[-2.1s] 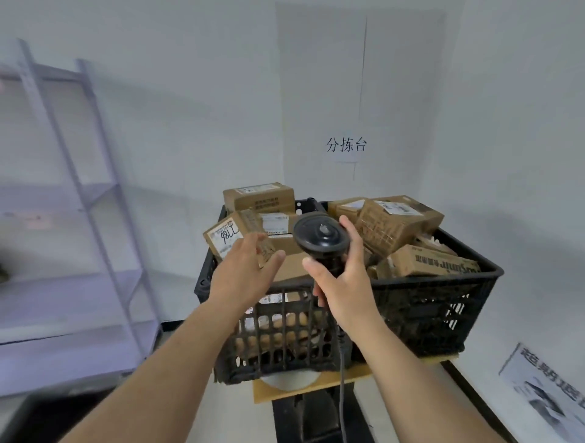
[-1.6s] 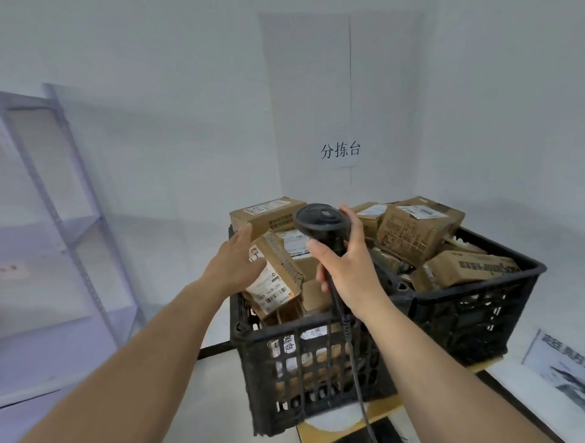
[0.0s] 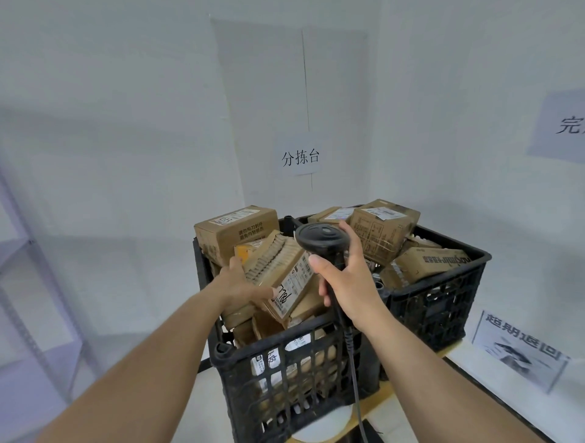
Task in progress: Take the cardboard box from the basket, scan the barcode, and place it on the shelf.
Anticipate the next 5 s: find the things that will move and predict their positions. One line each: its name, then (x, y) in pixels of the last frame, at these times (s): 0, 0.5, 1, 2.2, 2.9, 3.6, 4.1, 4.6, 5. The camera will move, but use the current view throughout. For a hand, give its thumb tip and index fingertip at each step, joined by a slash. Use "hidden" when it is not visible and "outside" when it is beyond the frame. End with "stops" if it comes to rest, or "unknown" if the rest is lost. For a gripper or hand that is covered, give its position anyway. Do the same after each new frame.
black corded barcode scanner: (326, 248) (339, 250) (325, 259) (412, 247) outside hidden hidden hidden hidden
small plain cardboard box labeled 7786: (280, 277) (275, 255) (277, 246) (340, 242) outside hidden hidden hidden hidden
left hand: (280, 297)/(244, 261) (278, 280)/(246, 243) (279, 280)/(241, 240) (317, 252)/(310, 235) outside unknown
right hand: (309, 259)/(338, 219) (322, 261)/(350, 220) (306, 280)/(338, 225) (375, 276)/(396, 256) outside unknown

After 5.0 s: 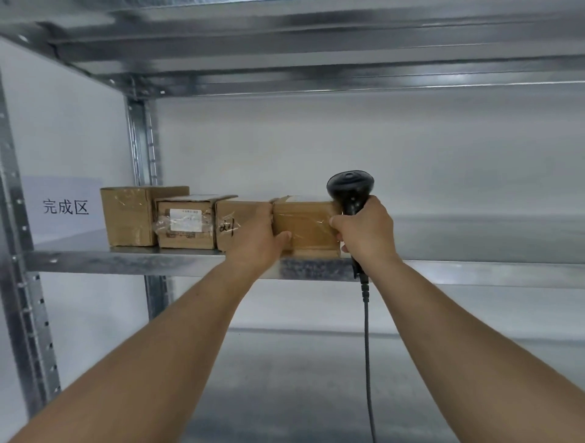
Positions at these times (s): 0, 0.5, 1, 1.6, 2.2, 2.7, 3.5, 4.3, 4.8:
black corded barcode scanner: (351, 195) (348, 194) (313, 240) (26, 408) hidden hidden hidden hidden hidden
small plain cardboard box labeled 7786: (306, 225) (305, 225) (285, 225) stops
left hand: (290, 231)/(279, 209) (281, 228)/(261, 205) (256, 254)/(233, 234) outside unknown
right hand: (332, 215)/(346, 211) (326, 212)/(345, 209) (279, 268)/(295, 256) outside/(51, 349) unknown

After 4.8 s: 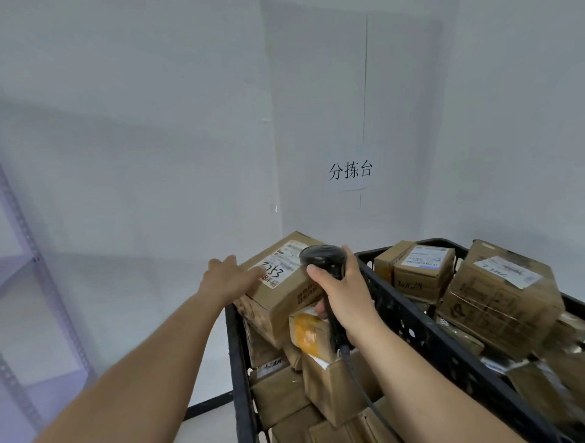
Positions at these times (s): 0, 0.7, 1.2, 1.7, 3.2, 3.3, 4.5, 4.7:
black corded barcode scanner: (326, 267) (335, 244) (525, 245) outside hidden hidden hidden hidden
cardboard box labeled 3753: (282, 285) (285, 240) (397, 215) outside hidden hidden hidden hidden
left hand: (266, 267)/(234, 260) (258, 249)/(252, 245) (398, 262)/(357, 222) outside unknown
right hand: (309, 266)/(338, 239) (318, 251)/(353, 215) (500, 261)/(553, 199) outside unknown

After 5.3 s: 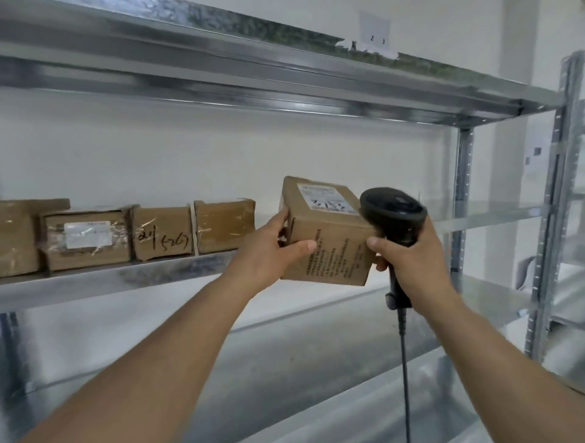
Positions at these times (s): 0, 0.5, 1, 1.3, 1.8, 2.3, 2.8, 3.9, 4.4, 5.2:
black corded barcode scanner: (395, 218) (342, 183) (318, 185) (313, 185) (320, 203) (237, 339) hidden hidden hidden hidden
cardboard box labeled 3753: (327, 232) (303, 216) (288, 214) (283, 213) (283, 215) (283, 215) hidden hidden hidden hidden
left hand: (314, 240)/(298, 199) (283, 224)/(282, 202) (269, 216)/(251, 214) (263, 217)/(247, 218) (263, 227)/(245, 230) (188, 361)/(145, 350) unknown
right hand: (372, 244)/(391, 216) (330, 203)/(340, 178) (308, 204)/(325, 175) (301, 204)/(320, 177) (303, 224)/(332, 189) (210, 373)/(256, 296) unknown

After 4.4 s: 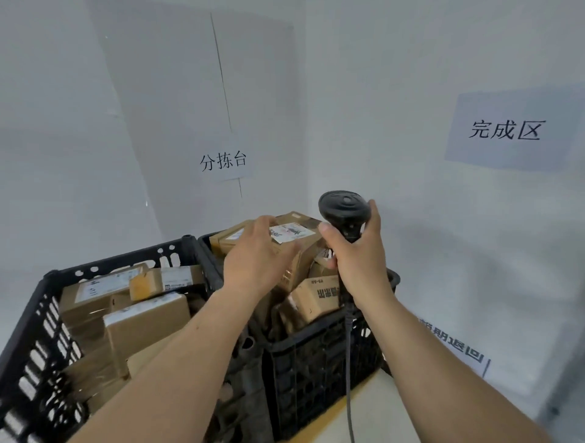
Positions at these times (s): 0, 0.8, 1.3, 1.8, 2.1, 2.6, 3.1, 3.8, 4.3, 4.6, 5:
black corded barcode scanner: (346, 216) (318, 225) (304, 220) (237, 222) (189, 274) (199, 286) (196, 288) (124, 333) (148, 393) (164, 397) (284, 315)
large printed cardboard box labeled 7786: (297, 245) (284, 251) (278, 228) (206, 222) (148, 276) (158, 297) (157, 300) (144, 224) (171, 226) (177, 230) (193, 216)
left hand: (300, 236)/(273, 215) (267, 231)/(260, 229) (252, 228)/(246, 219) (162, 239)/(162, 210) (99, 315)/(108, 287) (115, 291)/(133, 314) (107, 311)/(135, 308) (45, 278)/(82, 200) (73, 262)/(121, 186) (85, 263)/(126, 191) (112, 258)/(153, 215)
right hand: (323, 222)/(370, 193) (297, 220)/(332, 214) (284, 218)/(314, 210) (203, 234)/(251, 203) (153, 292)/(200, 251) (173, 299)/(204, 271) (174, 299)/(200, 268) (86, 379)/(168, 252) outside/(180, 304) outside/(194, 307) (232, 349)/(319, 265)

